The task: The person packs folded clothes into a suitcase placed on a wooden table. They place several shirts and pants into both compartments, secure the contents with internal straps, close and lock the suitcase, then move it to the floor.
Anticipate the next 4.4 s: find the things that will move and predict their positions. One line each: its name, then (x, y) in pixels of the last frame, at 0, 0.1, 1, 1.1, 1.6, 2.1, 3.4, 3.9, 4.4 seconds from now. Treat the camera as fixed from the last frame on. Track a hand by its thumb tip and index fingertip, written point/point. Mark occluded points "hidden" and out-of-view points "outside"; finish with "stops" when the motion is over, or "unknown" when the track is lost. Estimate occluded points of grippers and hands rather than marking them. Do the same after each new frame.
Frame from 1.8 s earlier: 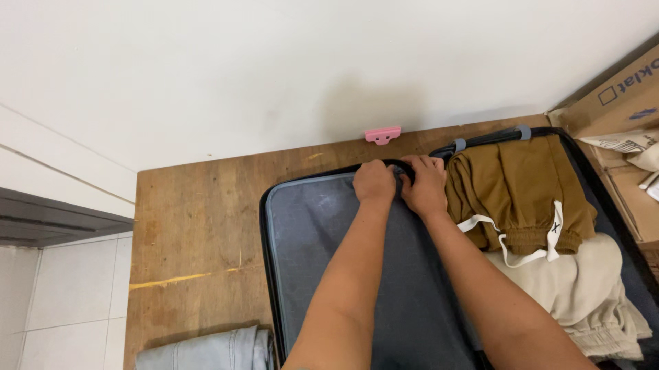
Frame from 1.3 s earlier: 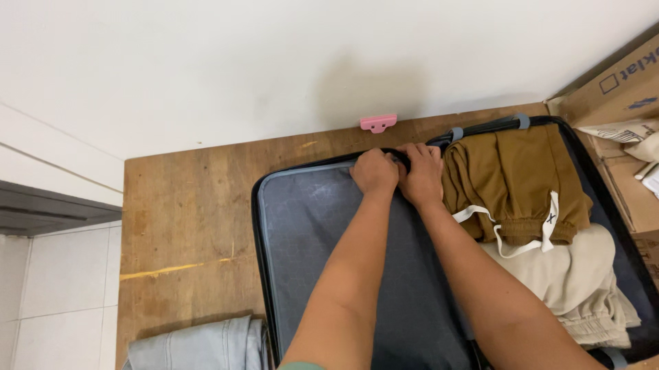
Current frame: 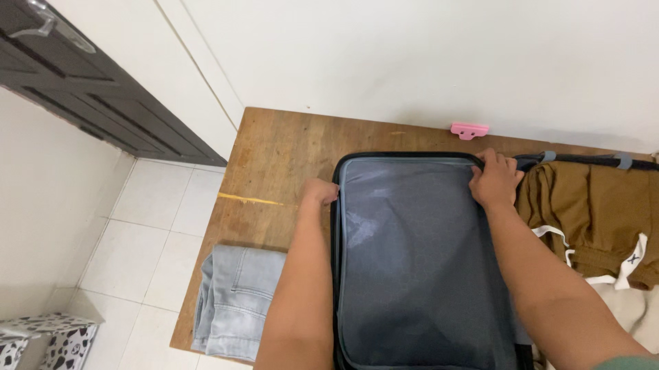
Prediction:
black wheeled suitcase: (505, 267) (507, 267) (505, 262) (509, 263) (506, 280) (512, 294) (509, 280) (483, 269) (483, 269)
left hand: (335, 193)/(329, 198) (338, 201)/(332, 209) (327, 286)/(315, 288) (327, 295)/(315, 297) (331, 348)/(326, 346) (345, 344)/(353, 355) (347, 358)/(347, 353) (387, 358)/(367, 336) (469, 296)/(459, 278)
right hand: (476, 171)/(481, 158) (476, 171)/(481, 158) (346, 281)/(340, 261) (347, 279)/(342, 260) (355, 351)/(353, 337) (349, 356)/(362, 359) outside (551, 324)/(548, 322) (462, 287)/(460, 280)

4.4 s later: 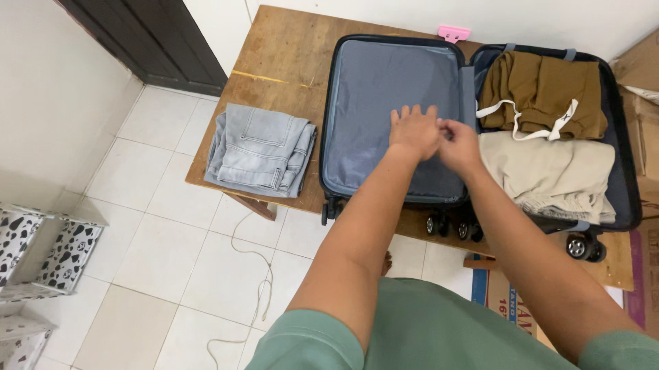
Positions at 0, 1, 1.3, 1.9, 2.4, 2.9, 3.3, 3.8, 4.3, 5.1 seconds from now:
folded light gray jeans: (261, 150) (259, 149) (255, 145) (259, 142) (273, 89) (384, 65) (459, 71) (538, 88) (544, 85) (544, 76)
left hand: (438, 121)/(432, 115) (259, 130)/(250, 119) (241, 133)/(210, 121) (244, 124)/(236, 127) (260, 68)/(251, 70) (371, 29)/(362, 34) (444, 36)/(432, 47) (510, 66)/(480, 77) (561, 82)/(554, 38) (545, 105)/(537, 83)
right hand: (434, 130)/(433, 128) (283, 138)/(323, 110) (287, 138)/(334, 123) (281, 133)/(311, 121) (293, 88)/(328, 80) (420, 56)/(446, 56) (506, 57)/(528, 56) (582, 70)/(601, 64) (567, 79)/(592, 73) (584, 82)/(612, 80)

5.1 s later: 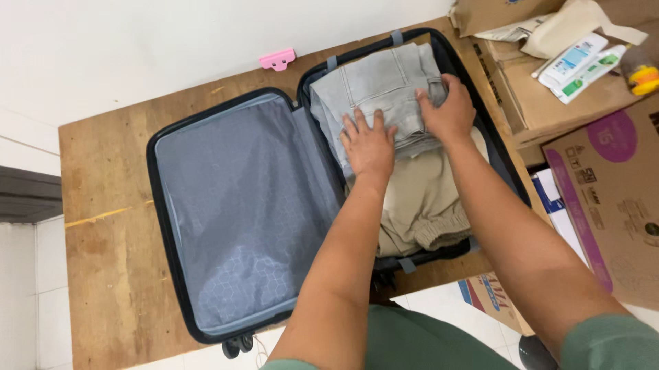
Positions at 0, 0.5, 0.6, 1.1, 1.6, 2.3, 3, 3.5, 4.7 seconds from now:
folded light gray jeans: (379, 101) (386, 113) stops
left hand: (394, 130)/(377, 109) (422, 248)/(421, 234) (425, 254)/(421, 246) (425, 275)/(422, 251) (438, 280)/(416, 245) (446, 250)/(448, 214) (418, 159)/(421, 167) (397, 133)/(408, 133) (375, 81)/(381, 80)
right hand: (418, 92)/(444, 76) (434, 231)/(440, 222) (439, 258)/(449, 249) (441, 253)/(455, 248) (501, 275)/(486, 281) (493, 232)/(474, 226) (419, 150)/(420, 161) (418, 99)/(422, 113) (332, 14)/outside

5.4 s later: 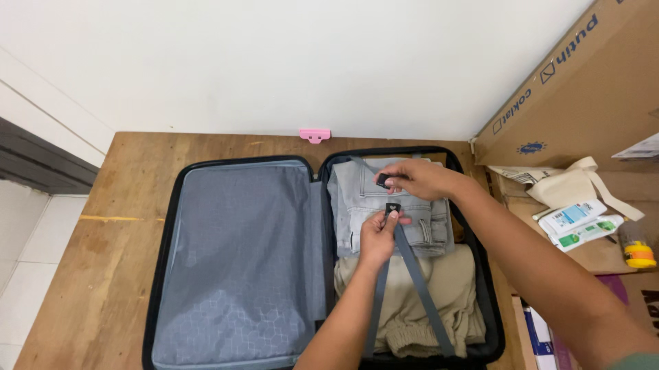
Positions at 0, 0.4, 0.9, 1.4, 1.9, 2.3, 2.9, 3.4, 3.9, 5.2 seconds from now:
left hand: (397, 213)/(403, 213) (394, 225)/(402, 226) (395, 220)/(403, 225) (398, 223)/(406, 227) (401, 225)/(408, 231) (400, 235)/(409, 244) (401, 246)/(397, 251) (373, 257)/(369, 263) (269, 260)/(254, 257) (168, 315)/(172, 308)
right hand: (390, 183)/(379, 177) (392, 189)/(387, 190) (392, 205)/(389, 207) (394, 207)/(390, 208) (396, 216)/(393, 212) (383, 198)/(377, 194) (418, 247)/(418, 240) (405, 265)/(418, 248) (292, 294)/(299, 268) (151, 301)/(174, 288)

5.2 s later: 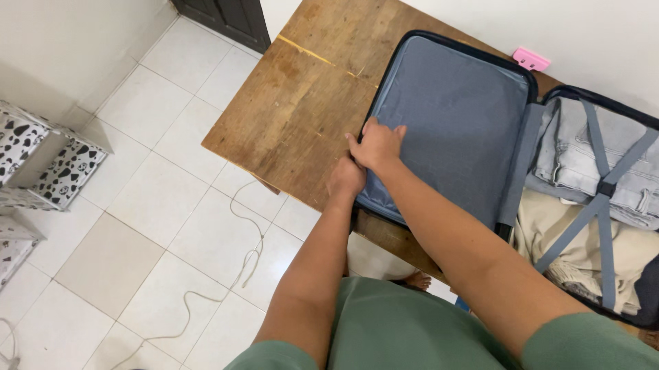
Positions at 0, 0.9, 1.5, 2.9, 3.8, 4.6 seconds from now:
black wheeled suitcase: (520, 170) (517, 162) (596, 163) (575, 183) (564, 160) (603, 157)
left hand: (360, 156)/(353, 153) (326, 167)/(342, 177) (487, 152)/(486, 169) (575, 189)/(524, 179) (467, 168)/(471, 160) (463, 180)/(460, 180)
right hand: (350, 136)/(368, 135) (371, 111)/(381, 114) outside outside (627, 238)/(602, 235) (515, 163)/(538, 141)

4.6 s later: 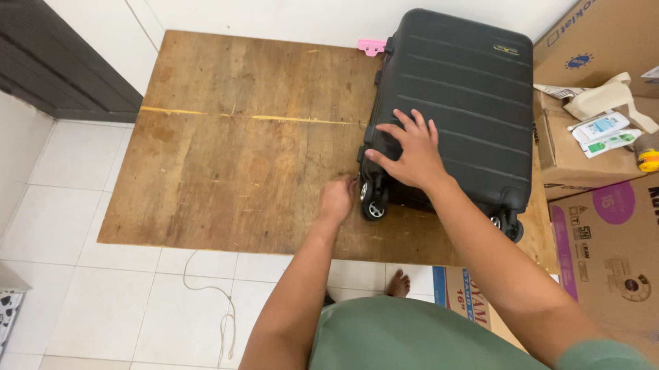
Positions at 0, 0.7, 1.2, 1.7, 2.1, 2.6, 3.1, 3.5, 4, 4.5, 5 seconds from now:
black wheeled suitcase: (453, 113) (461, 134) (467, 140) (460, 132) (463, 124) (446, 118) (443, 129) (443, 137) (446, 135) (424, 128) (409, 129)
left hand: (355, 181)/(355, 182) (406, 216)/(406, 216) (433, 235)/(433, 233) (440, 206)/(422, 210) (433, 209)/(403, 211) (403, 201)/(377, 202) (431, 200)/(381, 188) (433, 242)/(432, 201) (425, 240)/(428, 200) (339, 209)/(342, 166) (403, 201)/(371, 203)
right hand: (374, 155)/(384, 129) (373, 157)/(381, 138) (434, 218)/(427, 227) (435, 234)/(436, 230) (479, 237)/(478, 237) (483, 236)/(485, 233) (401, 253)/(403, 245) (405, 257)/(406, 250) (463, 210)/(465, 214) (409, 211)/(409, 214) (398, 210)/(400, 214)

